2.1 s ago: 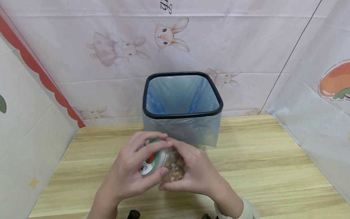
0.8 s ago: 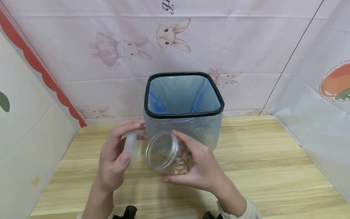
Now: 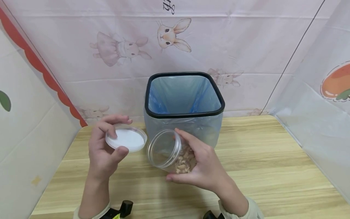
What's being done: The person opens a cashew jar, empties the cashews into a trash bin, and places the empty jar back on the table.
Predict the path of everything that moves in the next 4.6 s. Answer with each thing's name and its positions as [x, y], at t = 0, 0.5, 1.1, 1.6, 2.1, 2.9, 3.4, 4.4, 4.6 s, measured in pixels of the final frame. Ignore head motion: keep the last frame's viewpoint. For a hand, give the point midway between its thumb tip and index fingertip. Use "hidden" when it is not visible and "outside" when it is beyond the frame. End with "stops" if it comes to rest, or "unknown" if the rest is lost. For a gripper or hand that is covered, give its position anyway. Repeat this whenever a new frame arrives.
round jar lid with white liner: [126, 138] [128, 135] [124, 131] [130, 139] [132, 142] [128, 142] [125, 144] [125, 149] [125, 151]
left hand: [122, 142] [126, 143] [124, 126] [138, 134] [141, 138] [136, 140] [132, 143] [131, 147] [131, 149]

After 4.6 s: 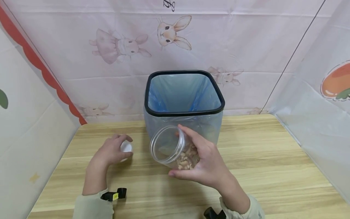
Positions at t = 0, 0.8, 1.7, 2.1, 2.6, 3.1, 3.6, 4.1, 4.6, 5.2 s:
clear plastic jar: [174, 148] [175, 149] [175, 148] [176, 148] [175, 148] [181, 146] [194, 140] [198, 138] [202, 136] [223, 126]
round jar lid with white liner: [124, 149] [124, 154] [124, 157] [123, 157] [115, 156] stops
cashews: [188, 158] [188, 159] [189, 158] [189, 158] [189, 158] [193, 157] [204, 151] [208, 149] [211, 147] [232, 138]
left hand: [130, 147] [131, 152] [131, 155] [133, 146] [135, 126] [154, 125] [164, 119] stops
right hand: [171, 150] [171, 150] [172, 150] [172, 150] [173, 150] [178, 147] [189, 142] [193, 139] [197, 137] [217, 128]

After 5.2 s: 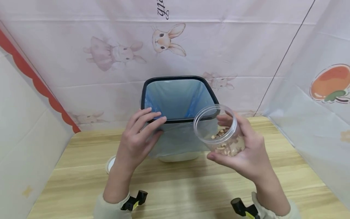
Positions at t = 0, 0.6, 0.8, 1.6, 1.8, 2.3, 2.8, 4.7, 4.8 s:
clear plastic jar: [220, 131] [230, 110] [230, 103] [222, 90] [220, 88] [218, 85] [214, 86] [205, 90] [205, 89]
cashews: [229, 143] [243, 120] [243, 114] [235, 97] [233, 94] [231, 90] [225, 90] [205, 96] [206, 96]
right hand: [214, 134] [227, 114] [227, 108] [217, 93] [215, 90] [213, 88] [210, 87] [200, 90] [200, 90]

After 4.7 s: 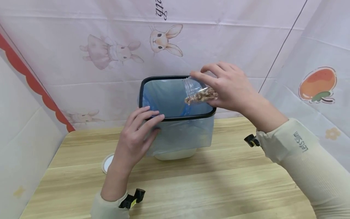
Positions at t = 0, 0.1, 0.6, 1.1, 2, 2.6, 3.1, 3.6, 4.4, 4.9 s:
clear plastic jar: [202, 89] [202, 89] [201, 89] [200, 90] [196, 91] [194, 91] [193, 90] [193, 90] [187, 92] [194, 90]
cashews: [202, 96] [203, 96] [203, 96] [204, 97] [201, 98] [199, 97] [194, 100] [194, 100] hidden hidden
right hand: [197, 89] [197, 89] [197, 88] [196, 88] [194, 88] [192, 87] [192, 88] [192, 87] [187, 78] [193, 83]

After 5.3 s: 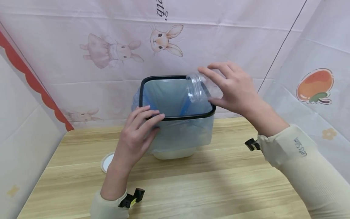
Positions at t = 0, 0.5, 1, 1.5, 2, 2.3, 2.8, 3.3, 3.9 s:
clear plastic jar: [205, 88] [213, 83] [221, 83] [229, 87] [239, 90] [242, 92] [245, 100] [246, 112] [242, 120]
right hand: [201, 85] [210, 84] [216, 85] [224, 87] [233, 87] [236, 89] [240, 97] [241, 107] [237, 116]

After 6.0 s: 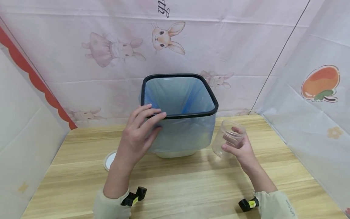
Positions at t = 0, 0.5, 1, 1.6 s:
right hand: [226, 137] [223, 139] [222, 141] [221, 142]

